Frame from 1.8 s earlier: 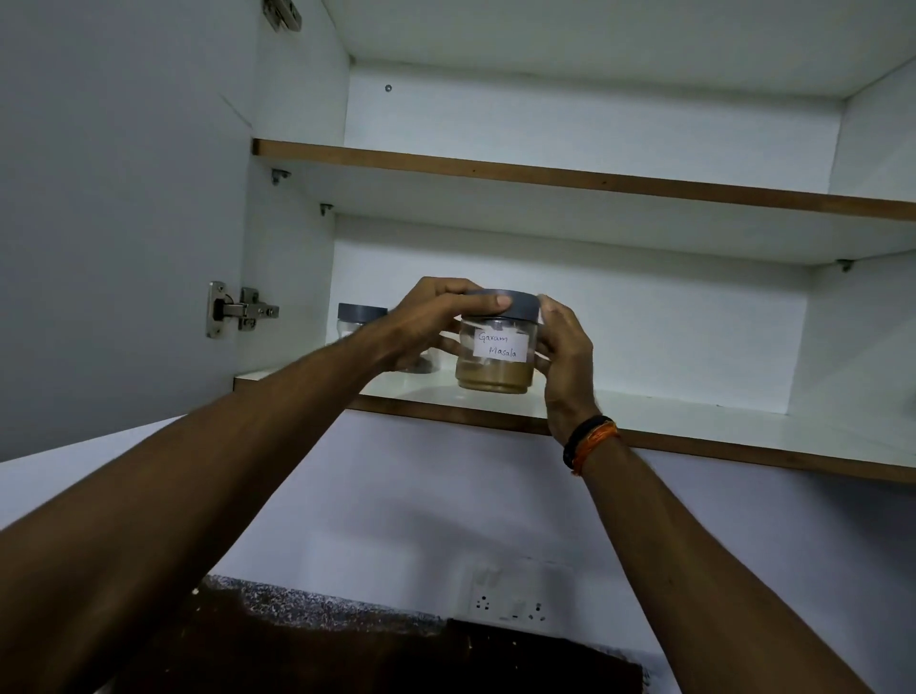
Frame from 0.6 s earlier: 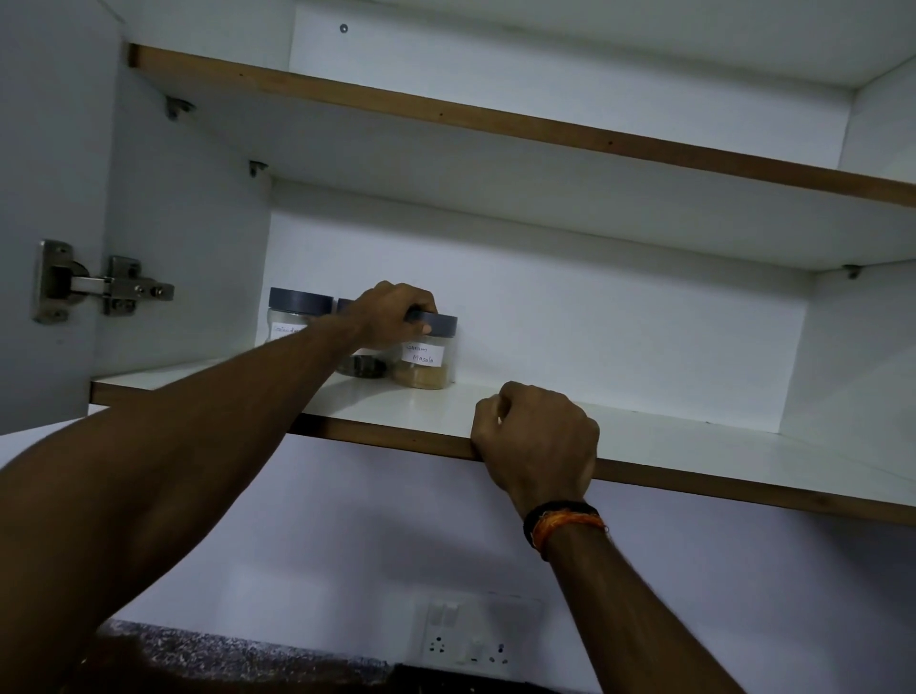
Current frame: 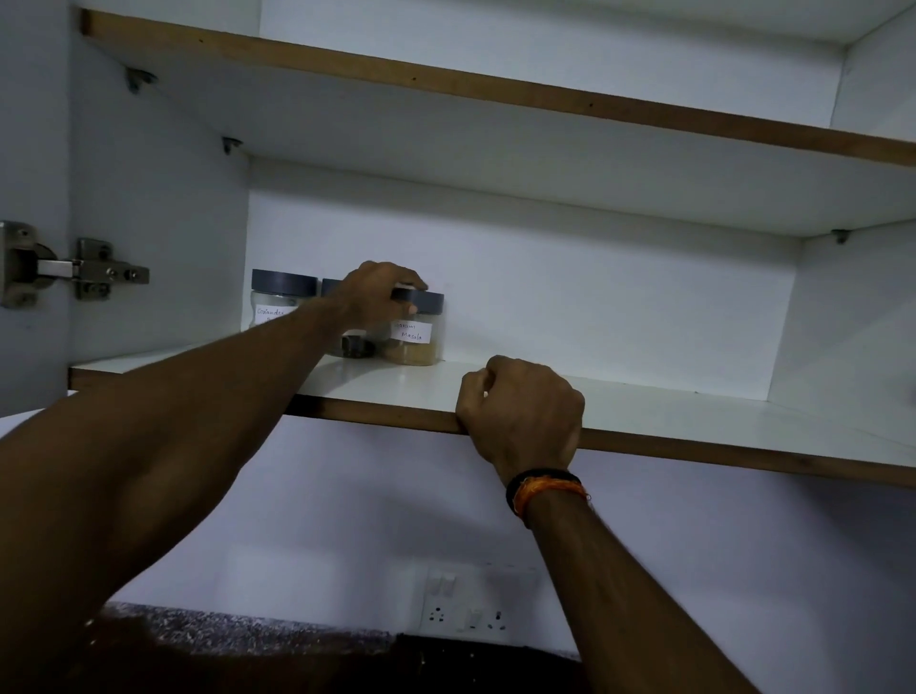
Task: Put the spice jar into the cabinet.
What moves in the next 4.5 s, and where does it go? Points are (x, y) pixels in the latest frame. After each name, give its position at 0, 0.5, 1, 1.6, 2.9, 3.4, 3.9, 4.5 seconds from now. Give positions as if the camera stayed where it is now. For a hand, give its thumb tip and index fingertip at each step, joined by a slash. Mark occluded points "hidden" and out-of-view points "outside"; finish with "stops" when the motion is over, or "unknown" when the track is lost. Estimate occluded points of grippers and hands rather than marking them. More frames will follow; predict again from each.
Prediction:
grey-lidded garam masala jar: (414, 328) (405, 346) stops
left hand: (409, 307)/(418, 292) (435, 347)/(446, 327) (453, 518)/(473, 460) outside outside outside outside outside/(421, 628)
right hand: (487, 371)/(493, 401) (479, 390)/(493, 424) (499, 548)/(507, 463) outside outside outside outside (491, 595)/(468, 548)

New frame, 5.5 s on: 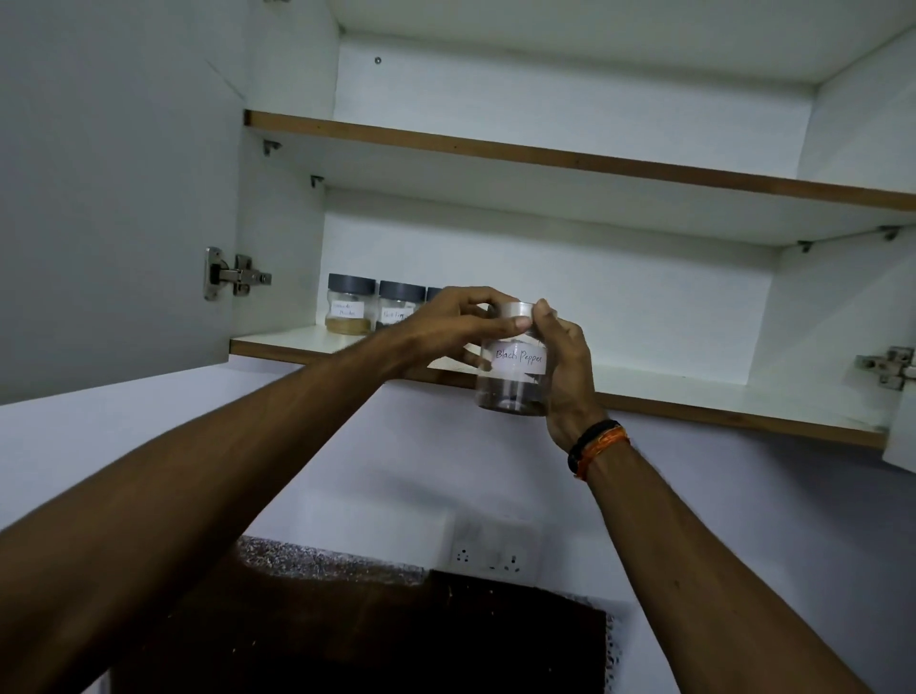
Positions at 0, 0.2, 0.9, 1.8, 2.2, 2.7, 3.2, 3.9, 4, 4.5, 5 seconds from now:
steel-lidded black pepper jar: (514, 359) (523, 336) (503, 317) (499, 326) stops
left hand: (522, 321)/(520, 318) (531, 300)/(527, 298) (510, 290)/(503, 282) (508, 306)/(504, 290) (506, 306)/(501, 295) (502, 307)/(498, 296) (499, 317)/(499, 294) (527, 405)/(532, 364) (525, 430)/(535, 388) (525, 637)/(532, 579) outside
right hand: (536, 305)/(522, 316) (551, 281)/(526, 294) (556, 347)/(559, 362) (562, 351)/(564, 372) (561, 351)/(563, 371) (561, 353)/(563, 374) (559, 355)/(564, 380) (557, 404)/(559, 380) (561, 422)/(561, 392) (568, 612)/(564, 569) outside

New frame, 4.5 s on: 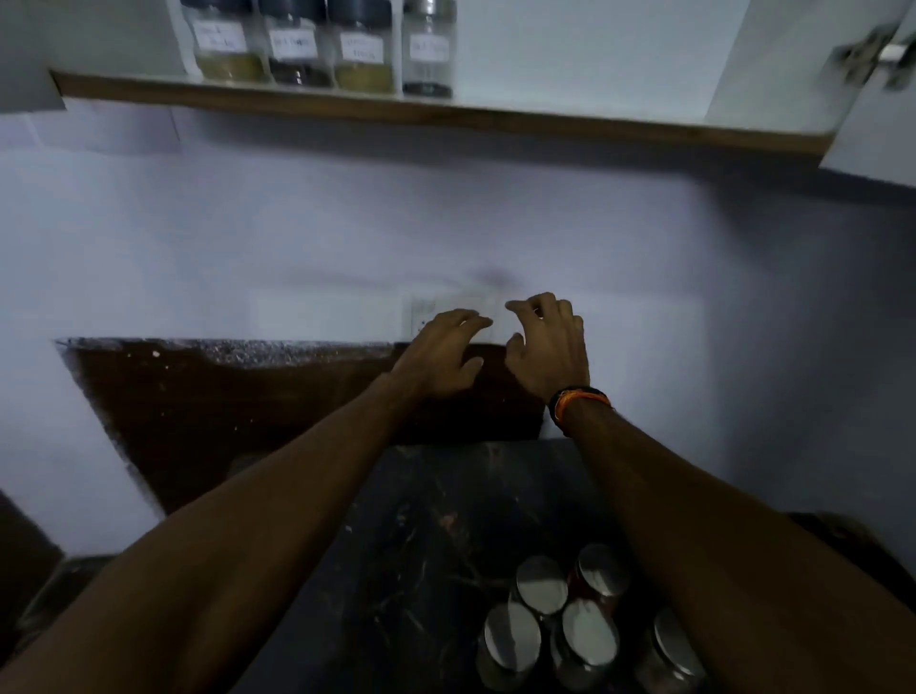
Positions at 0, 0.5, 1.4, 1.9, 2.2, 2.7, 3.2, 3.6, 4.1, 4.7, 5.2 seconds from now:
steel-lidded fennel jar: (508, 645) (508, 645) (498, 657) (461, 600) (436, 516) (443, 433) (442, 381) (453, 301) (481, 138) (514, 74) (515, 30)
left hand: (481, 362)/(485, 319) (493, 522)/(500, 478) (463, 608)/(476, 569) (424, 557)/(430, 549) (400, 517)/(427, 528) (417, 452)/(426, 443) (448, 416)/(429, 379) (428, 308)/(434, 300) (448, 158)/(451, 156) (521, 25)/(513, 21) outside
right hand: (517, 339)/(514, 307) (523, 504)/(520, 489) (490, 675)/(494, 610) (470, 609)/(457, 546) (450, 529)/(434, 460) (453, 410)/(468, 371) (467, 349)/(466, 323) (485, 272)/(477, 248) (515, 99)/(507, 76) (546, 40)/(553, 5) (574, 6)/(542, 8)

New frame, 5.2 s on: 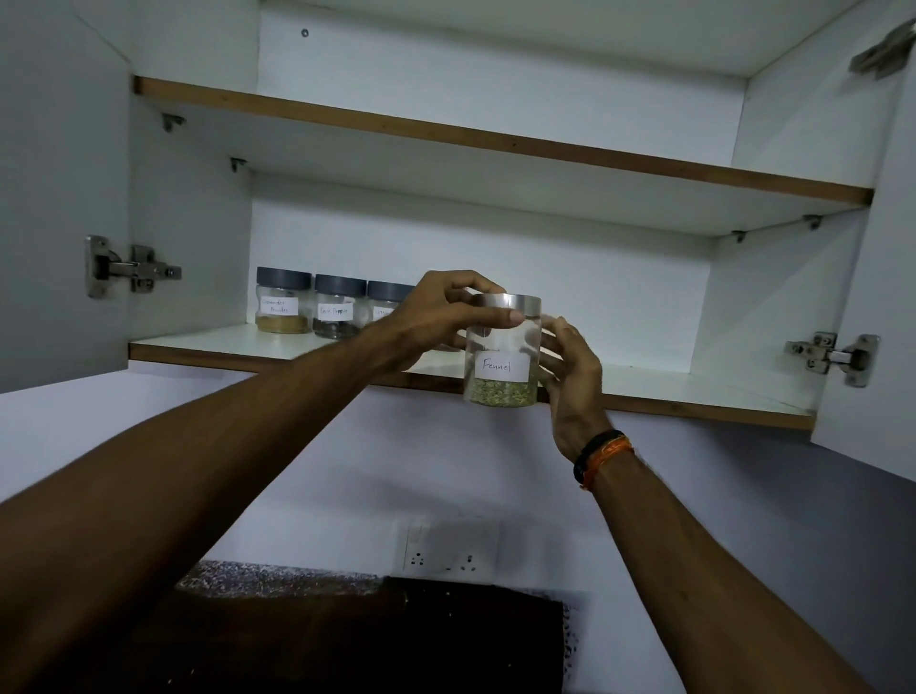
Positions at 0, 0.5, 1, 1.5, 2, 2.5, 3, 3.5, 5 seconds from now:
steel-lidded fennel jar: (504, 351) (501, 313) (503, 328) (500, 327) stops
left hand: (513, 314)/(506, 302) (511, 283)/(498, 276) (514, 306)/(501, 296) (513, 308)/(500, 293) (509, 307)/(495, 295) (509, 308)/(495, 297) (507, 332)/(502, 291) (521, 375)/(525, 329) outside
right hand: (555, 325)/(530, 321) (552, 357)/(553, 371) (554, 357)/(551, 376) (554, 358)/(551, 377) (554, 359)/(550, 378) (554, 358)/(550, 379) (549, 361)/(552, 381) (550, 382)/(549, 386) outside

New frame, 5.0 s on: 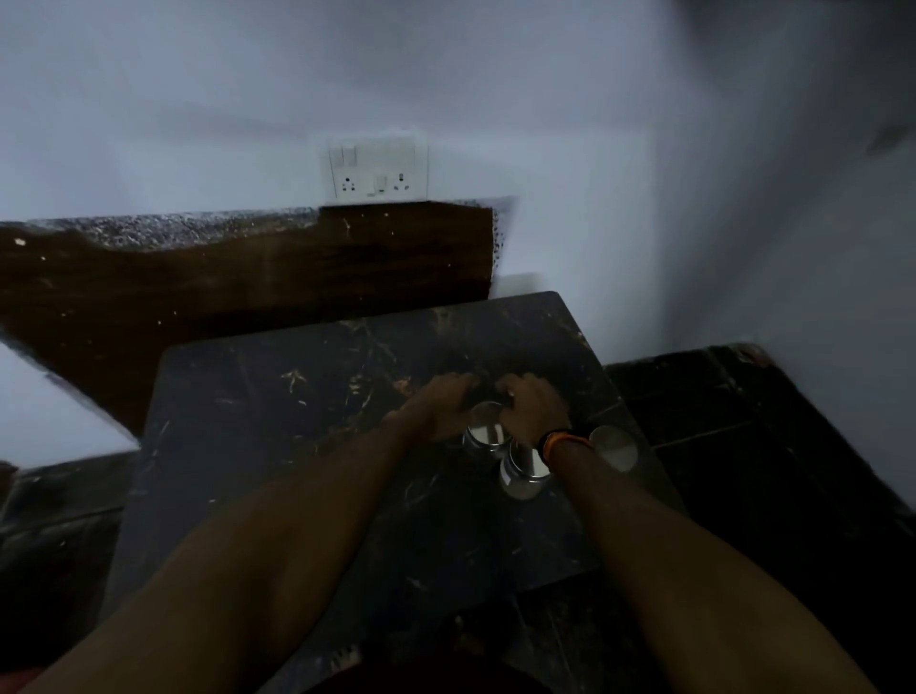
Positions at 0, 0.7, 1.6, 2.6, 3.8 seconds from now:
steel-lidded cloves jar: (485, 431) (478, 424) (404, 328) (445, 12) outside
left hand: (480, 413)/(480, 385) (429, 436)/(436, 410) (375, 340)/(392, 340) (425, 74)/(419, 32) outside
right hand: (497, 409)/(498, 390) (460, 437)/(485, 405) (424, 311)/(423, 288) outside outside

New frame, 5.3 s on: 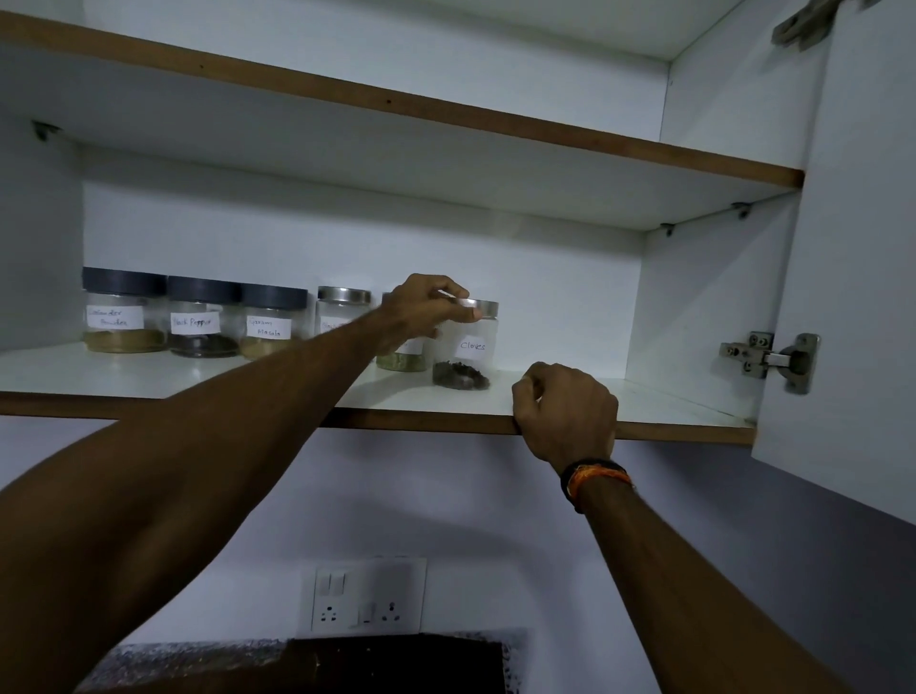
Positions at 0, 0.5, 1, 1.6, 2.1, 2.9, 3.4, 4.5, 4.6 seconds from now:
left hand: (475, 316)/(467, 303) (473, 312)/(464, 300) (469, 313)/(461, 301) (469, 309)/(461, 277) (495, 376)/(491, 328) outside/(544, 626) outside outside outside
right hand: (530, 377)/(529, 395) (530, 376)/(528, 394) (531, 376)/(528, 394) (529, 379)/(529, 396) (527, 381)/(537, 412) outside/(567, 670) outside outside outside

